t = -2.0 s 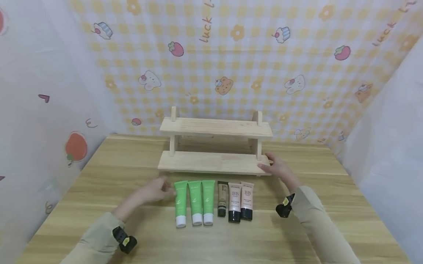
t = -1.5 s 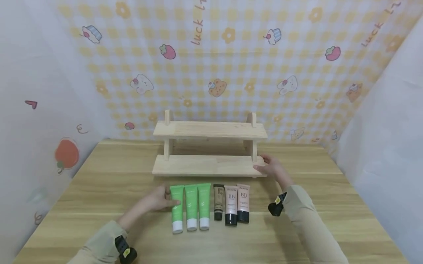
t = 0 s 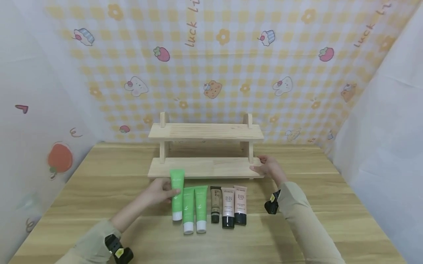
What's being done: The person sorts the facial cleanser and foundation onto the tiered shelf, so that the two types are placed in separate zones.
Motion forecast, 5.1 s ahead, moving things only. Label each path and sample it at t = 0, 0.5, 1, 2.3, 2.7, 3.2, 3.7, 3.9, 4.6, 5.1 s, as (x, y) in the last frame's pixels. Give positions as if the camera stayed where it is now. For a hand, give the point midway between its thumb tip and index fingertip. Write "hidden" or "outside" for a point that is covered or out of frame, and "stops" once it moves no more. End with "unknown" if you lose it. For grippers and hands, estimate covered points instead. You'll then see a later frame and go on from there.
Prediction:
green facial cleanser tube: (177, 194) (188, 183) (201, 171) (222, 141) (229, 125) (234, 116) stops
left hand: (174, 190) (185, 179) (198, 167) (220, 136) (228, 120) (234, 111) (237, 111) (236, 113) (210, 129) (196, 150)

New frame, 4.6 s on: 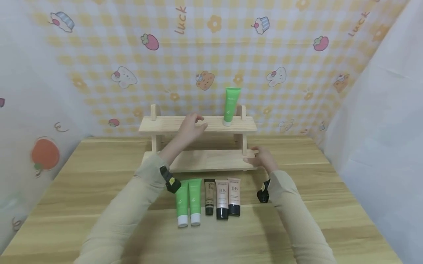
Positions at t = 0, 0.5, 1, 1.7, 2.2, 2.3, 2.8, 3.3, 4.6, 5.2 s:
green facial cleanser tube: (182, 203) (182, 203) (182, 203) (182, 203) (183, 203) (183, 203) (184, 203) (183, 202) (184, 174) (188, 159)
left hand: (203, 122) (189, 143) (183, 164) (173, 187) (182, 204) (183, 204) (181, 208) (181, 207) (180, 176) (184, 160)

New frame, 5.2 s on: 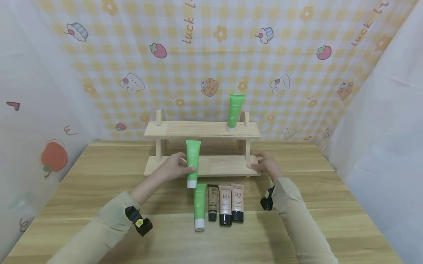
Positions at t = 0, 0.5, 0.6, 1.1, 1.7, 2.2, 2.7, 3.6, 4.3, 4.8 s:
green facial cleanser tube: (192, 164) (198, 152) (198, 150) (200, 133) (204, 114) stops
left hand: (189, 165) (194, 153) (195, 150) (197, 134) (200, 115) (202, 114) (198, 118) (191, 144) (188, 170) (194, 199)

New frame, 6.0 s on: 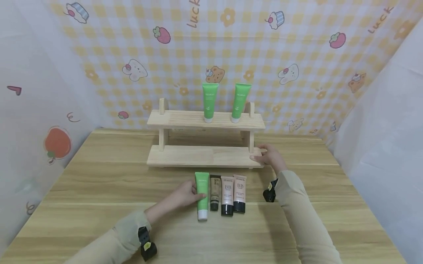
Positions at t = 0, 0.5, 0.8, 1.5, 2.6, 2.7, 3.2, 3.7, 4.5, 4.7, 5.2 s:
green facial cleanser tube: (202, 196) (202, 194) (200, 189) (190, 169) (180, 133) (179, 129) (172, 104) (175, 102) stops
left hand: (200, 196) (199, 195) (197, 189) (186, 168) (175, 131) (174, 128) (167, 103) (169, 100) (170, 122) (176, 133) (198, 160)

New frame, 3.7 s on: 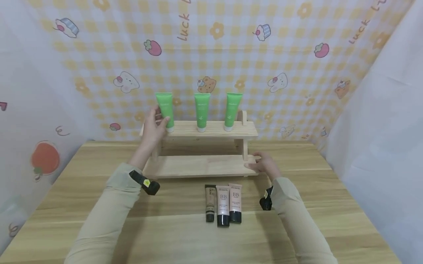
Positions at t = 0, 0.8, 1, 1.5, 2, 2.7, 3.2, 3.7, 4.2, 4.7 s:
small brown foundation tube: (210, 203) (210, 203) (210, 203) (210, 203) (210, 203) (212, 203) (213, 203) (214, 203) (219, 186) (225, 173)
left hand: (162, 111) (163, 133) (169, 144) (192, 171) (203, 188) (212, 205) (213, 206) (214, 203) (219, 186) (225, 172)

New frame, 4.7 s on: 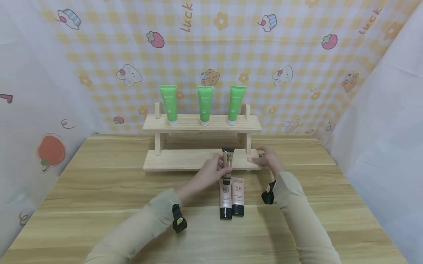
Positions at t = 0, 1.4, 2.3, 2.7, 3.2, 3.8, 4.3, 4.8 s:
small brown foundation tube: (227, 166) (235, 149) stops
pink BB cream tube with black cap: (226, 199) (226, 199) (226, 199) (225, 199) (227, 198) (226, 196) (217, 174) (210, 158)
left hand: (227, 166) (234, 151) (220, 177) (223, 194) (227, 203) (224, 199) (214, 175) (207, 159)

